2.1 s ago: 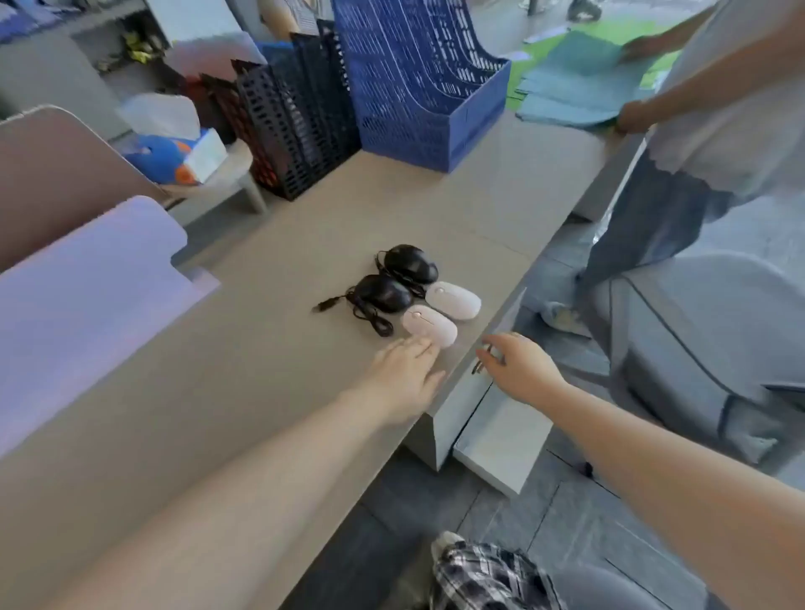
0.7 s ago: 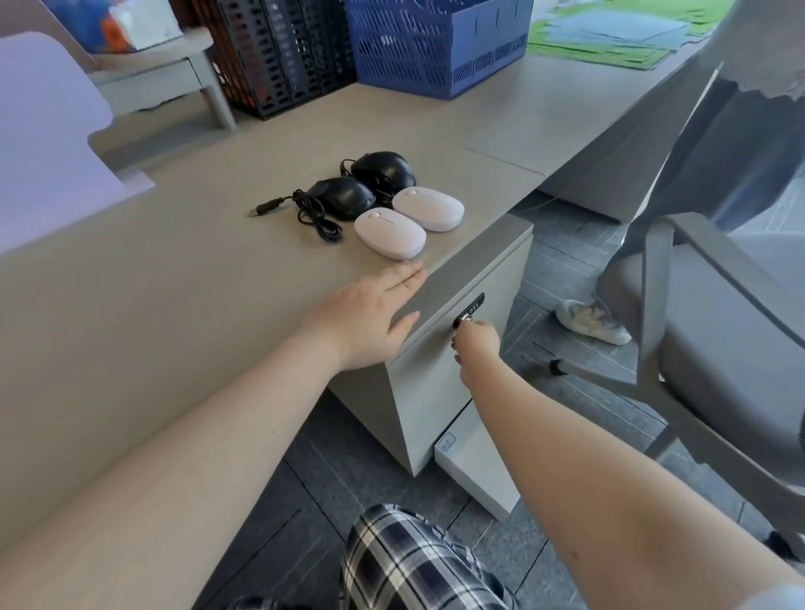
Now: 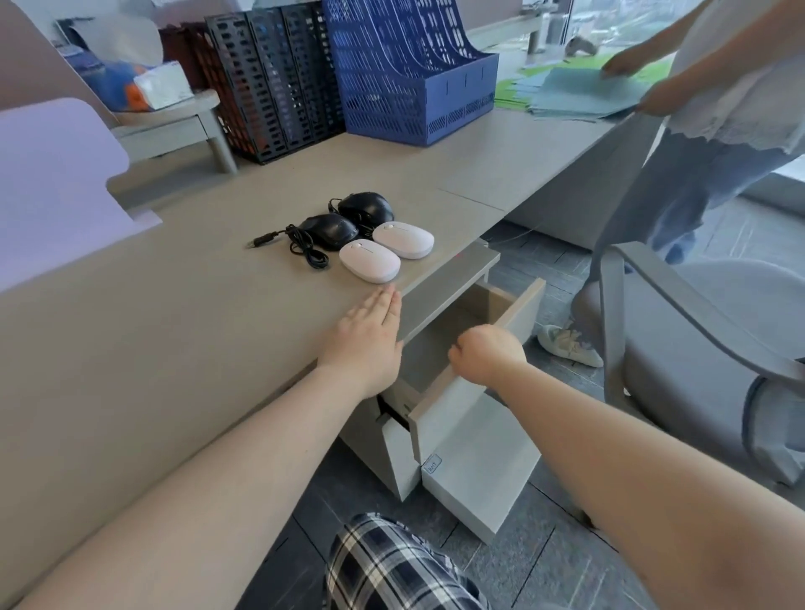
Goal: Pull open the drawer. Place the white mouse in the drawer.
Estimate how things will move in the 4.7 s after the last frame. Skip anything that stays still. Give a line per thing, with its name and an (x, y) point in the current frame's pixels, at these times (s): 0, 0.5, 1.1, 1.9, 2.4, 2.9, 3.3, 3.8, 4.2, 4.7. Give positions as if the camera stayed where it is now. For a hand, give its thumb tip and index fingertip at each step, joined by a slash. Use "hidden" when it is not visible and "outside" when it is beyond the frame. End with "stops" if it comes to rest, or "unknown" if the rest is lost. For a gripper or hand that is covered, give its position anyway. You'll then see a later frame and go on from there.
wooden cabinet drawer: (455, 367) (498, 400) (516, 413) stops
white wireless mouse: (370, 260) (370, 260) (370, 260) (371, 258) (407, 272) (479, 348) hidden hidden hidden (451, 374)
white wireless mouse: (404, 239) (404, 239) (404, 239) (398, 236) (454, 246) (510, 312) (486, 340) (472, 351) stops
left hand: (402, 332)/(393, 283) (404, 345)/(391, 294) (403, 320)/(393, 292) (407, 268)/(349, 232) (444, 281)/(371, 236) (511, 359)/(449, 317) (484, 378)/(439, 349) (477, 382)/(422, 341) (482, 382)/(424, 344) (465, 335)/(453, 333)
right hand: (458, 344)/(469, 365) (562, 398)/(561, 415) (529, 372)/(526, 382) (391, 243)/(408, 214) (449, 258)/(460, 220) (500, 326)/(515, 287) (478, 355)/(488, 324) (468, 365)/(477, 336) (465, 358)/(472, 336) (480, 320)/(481, 330)

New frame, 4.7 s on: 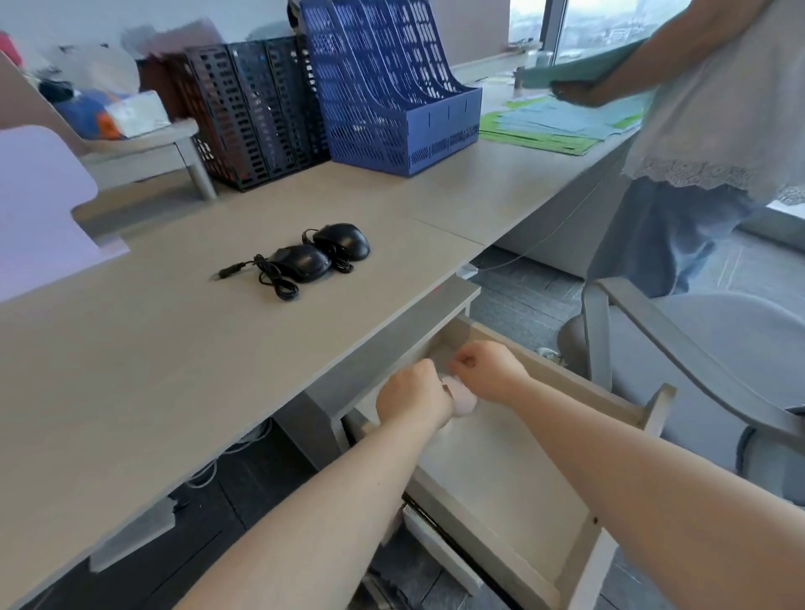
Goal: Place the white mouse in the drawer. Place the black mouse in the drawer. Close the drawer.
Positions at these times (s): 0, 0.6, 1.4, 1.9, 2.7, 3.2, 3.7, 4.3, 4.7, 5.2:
wooden cabinet drawer: (503, 459) (503, 459) (503, 459) (503, 459) (503, 459) (503, 459) (503, 459) (503, 459) (477, 446) (437, 415)
black wired mouse: (299, 262) (299, 262) (319, 278) (409, 326) (505, 451) (499, 465) (494, 465) (474, 471) stops
black wired mouse: (341, 241) (341, 241) (345, 250) (435, 295) (522, 423) (500, 426) (500, 426) (502, 436) stops
left hand: (438, 378)/(426, 375) (332, 290)/(286, 257) (340, 289)/(320, 264) (442, 341)/(405, 307) (540, 463)/(503, 429) (513, 476)/(489, 451) (496, 478)/(479, 452) (464, 376)/(446, 348) (391, 325)/(364, 285) (357, 299)/(323, 286)
right hand: (455, 361)/(457, 371) (355, 259)/(374, 235) (336, 259)/(360, 230) (429, 305)/(436, 301) (516, 429)/(523, 410) (502, 447)/(503, 414) (509, 430)/(509, 415) (614, 439)/(623, 391) (589, 421)/(637, 395) (509, 362)/(523, 360)

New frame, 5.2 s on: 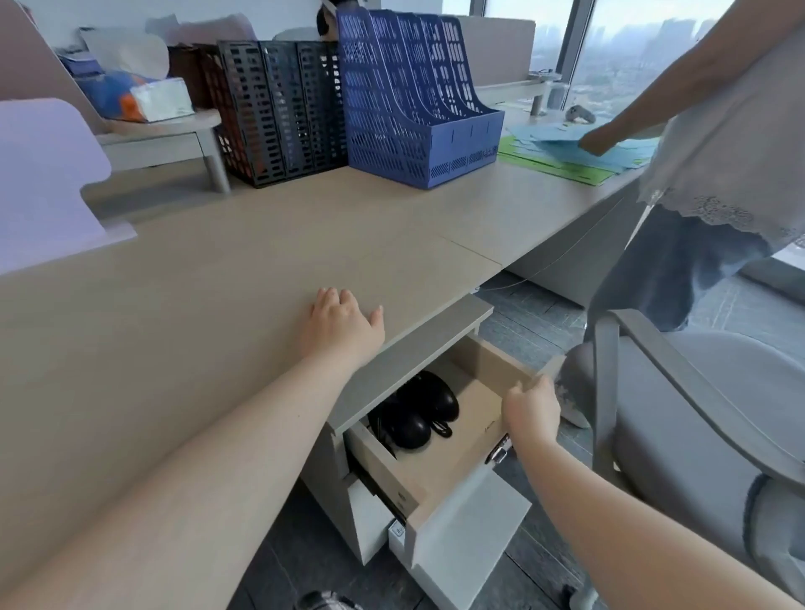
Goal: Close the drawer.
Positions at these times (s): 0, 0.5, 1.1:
wooden cabinet drawer: (440, 434) (427, 407) (420, 400)
left hand: (374, 307)/(338, 290) (377, 295)/(347, 273) (377, 295)/(347, 272)
right hand: (523, 387)/(535, 385) (482, 381)/(476, 358) (452, 381)/(441, 372)

